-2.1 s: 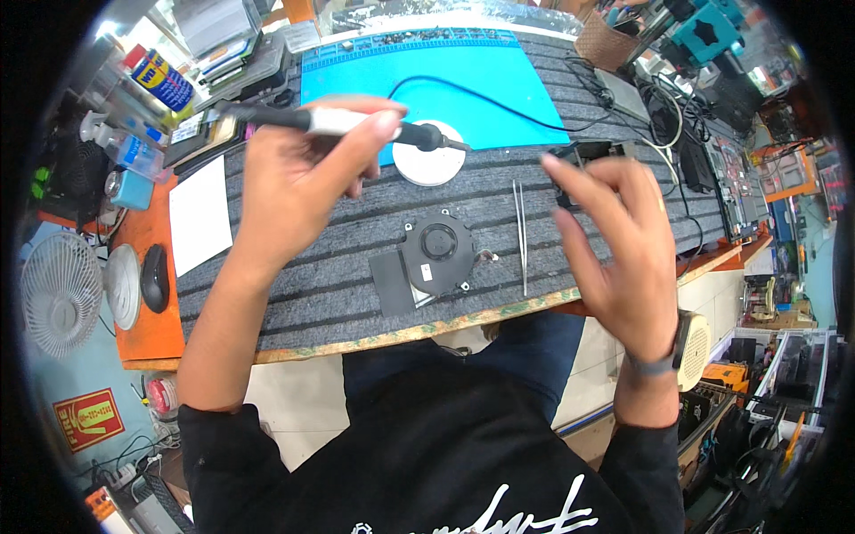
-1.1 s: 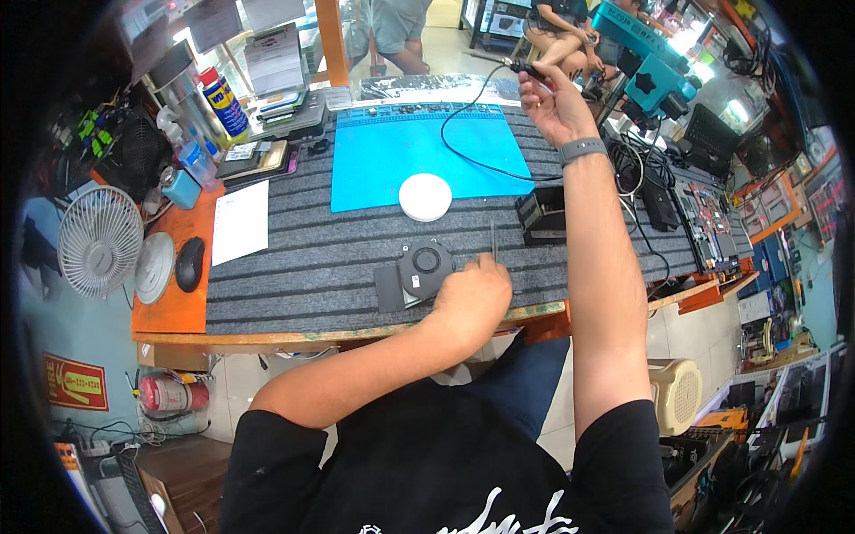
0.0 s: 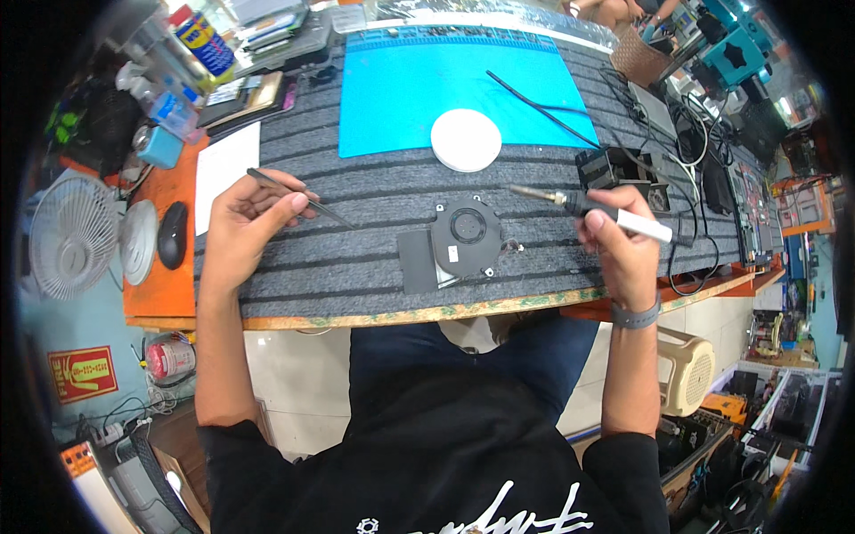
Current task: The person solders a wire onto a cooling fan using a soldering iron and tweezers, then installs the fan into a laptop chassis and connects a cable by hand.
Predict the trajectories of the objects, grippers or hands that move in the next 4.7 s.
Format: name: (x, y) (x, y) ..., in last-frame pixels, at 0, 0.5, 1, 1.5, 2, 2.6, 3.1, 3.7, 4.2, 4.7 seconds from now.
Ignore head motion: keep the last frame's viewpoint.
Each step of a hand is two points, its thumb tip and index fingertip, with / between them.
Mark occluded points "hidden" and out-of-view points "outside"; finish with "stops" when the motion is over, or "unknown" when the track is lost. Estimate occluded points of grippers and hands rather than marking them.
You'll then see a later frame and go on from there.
soldering iron with black and white handle: (588, 207) (591, 242) (586, 247) (583, 248) stops
metal tweezers: (299, 196) (413, 187) (434, 201) (434, 204) (433, 205) stops
left hand: (300, 200)/(300, 185) (412, 189)/(408, 173) (434, 209)/(435, 191) (434, 210)/(439, 195) (432, 212)/(437, 198) (429, 214)/(430, 198) stops
right hand: (594, 213)/(597, 196) (597, 247)/(599, 236) (590, 249)/(596, 241) (586, 251)/(592, 243) (584, 250)/(590, 241) (581, 243)/(587, 240) stops

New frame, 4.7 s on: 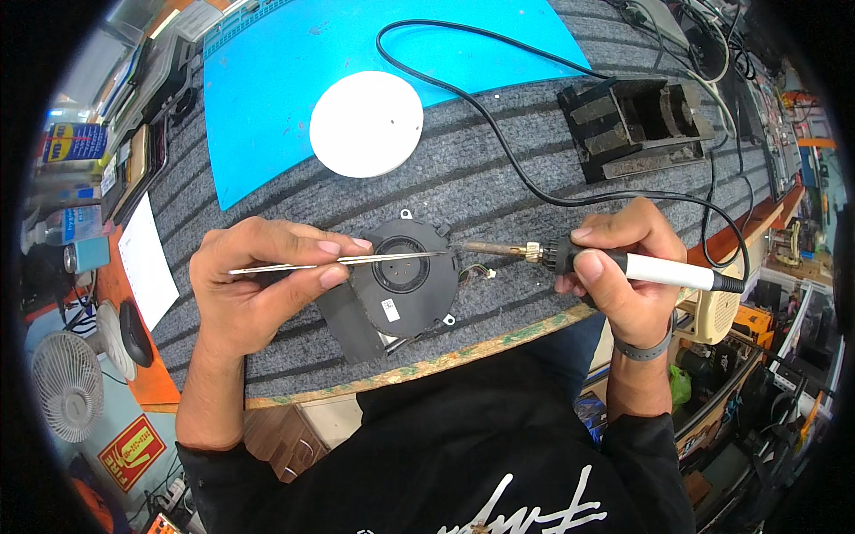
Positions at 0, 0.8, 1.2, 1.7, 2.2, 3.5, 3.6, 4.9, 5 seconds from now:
soldering iron with black and white handle: (581, 258) (581, 260) (583, 256) (619, 225) (609, 224) (611, 226) (611, 227) (617, 223) (617, 222)
metal tweezers: (338, 262) (338, 262) (338, 262) (241, 183) (256, 124) (299, 119) (299, 119) (310, 344) (316, 358)
left hand: (337, 272)/(328, 257) (338, 273)/(329, 257) (336, 273)/(327, 258) (213, 194)/(215, 169) (263, 131)/(257, 106) (298, 133)/(294, 106) (299, 133)/(294, 105) (326, 352)/(308, 332) (335, 365)/(314, 347)
right hand: (579, 255)/(591, 245) (580, 257)/(590, 246) (580, 255)/(592, 245) (624, 229)/(624, 200) (607, 233)/(611, 201) (614, 236)/(616, 203) (614, 237)/(616, 203) (632, 234)/(626, 197) (634, 229)/(625, 192)

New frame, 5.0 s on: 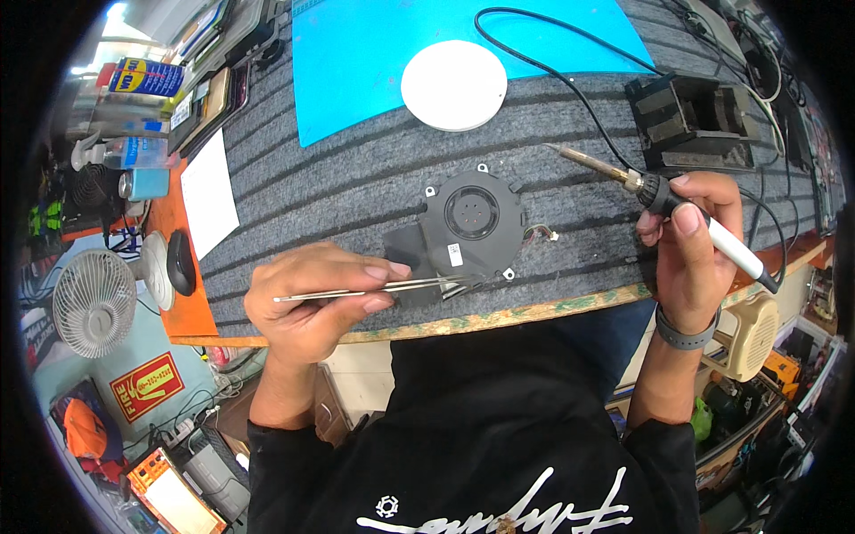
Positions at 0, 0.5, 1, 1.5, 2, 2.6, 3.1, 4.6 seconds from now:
soldering iron with black and white handle: (671, 203) (671, 215) (662, 225) stops
left hand: (390, 299)/(374, 276) (401, 300)/(388, 280) (406, 303)/(394, 281) (400, 300)/(386, 282) stops
right hand: (686, 208)/(679, 178) (687, 225)/(679, 185) (678, 242)/(670, 197) (681, 248)/(671, 197) stops

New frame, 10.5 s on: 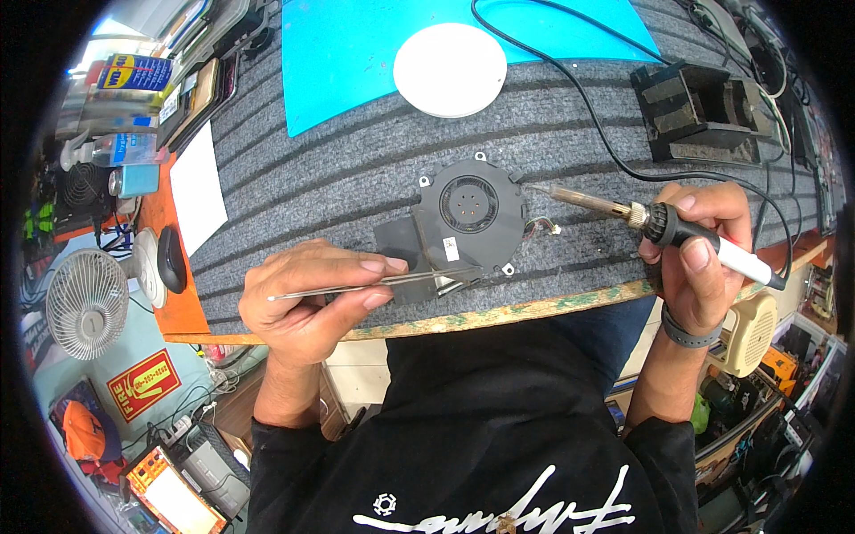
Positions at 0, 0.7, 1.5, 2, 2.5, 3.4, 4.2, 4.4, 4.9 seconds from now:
metal tweezers: (374, 283) (390, 317) (423, 331) (374, 286) (378, 287) (374, 297) (375, 297) (380, 298) (384, 299)
left hand: (389, 291)/(372, 268) (401, 329)/(375, 311) (403, 346)/(413, 344) (386, 292)/(370, 272) (391, 290)/(377, 273) (391, 299)/(375, 279) (392, 302)/(374, 285) (392, 300)/(376, 284) (396, 301)/(383, 284)

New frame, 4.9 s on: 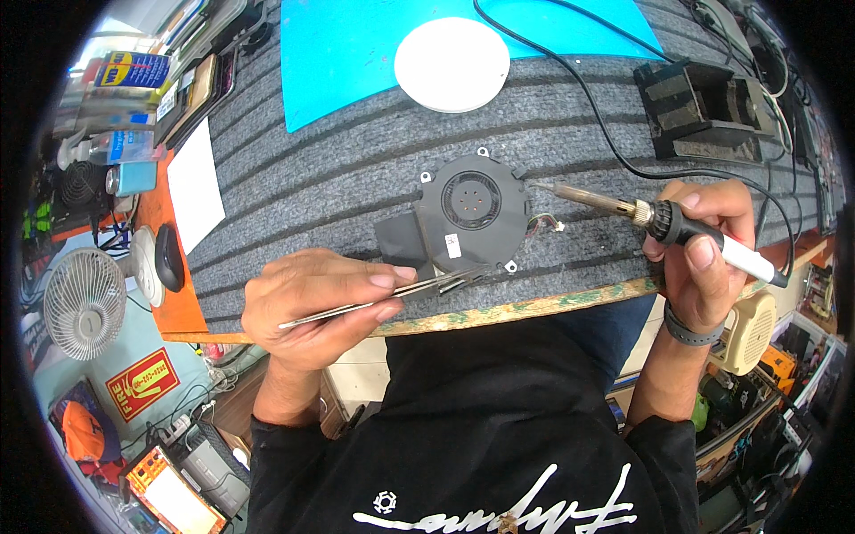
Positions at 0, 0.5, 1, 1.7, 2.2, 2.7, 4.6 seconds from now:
soldering iron with black and white handle: (680, 228) (679, 228) (643, 280) (620, 294) stops
right hand: (698, 252)/(689, 197) (700, 251)/(689, 196) (640, 313)/(653, 267) (618, 319)/(628, 289) (616, 317)/(626, 286) stops

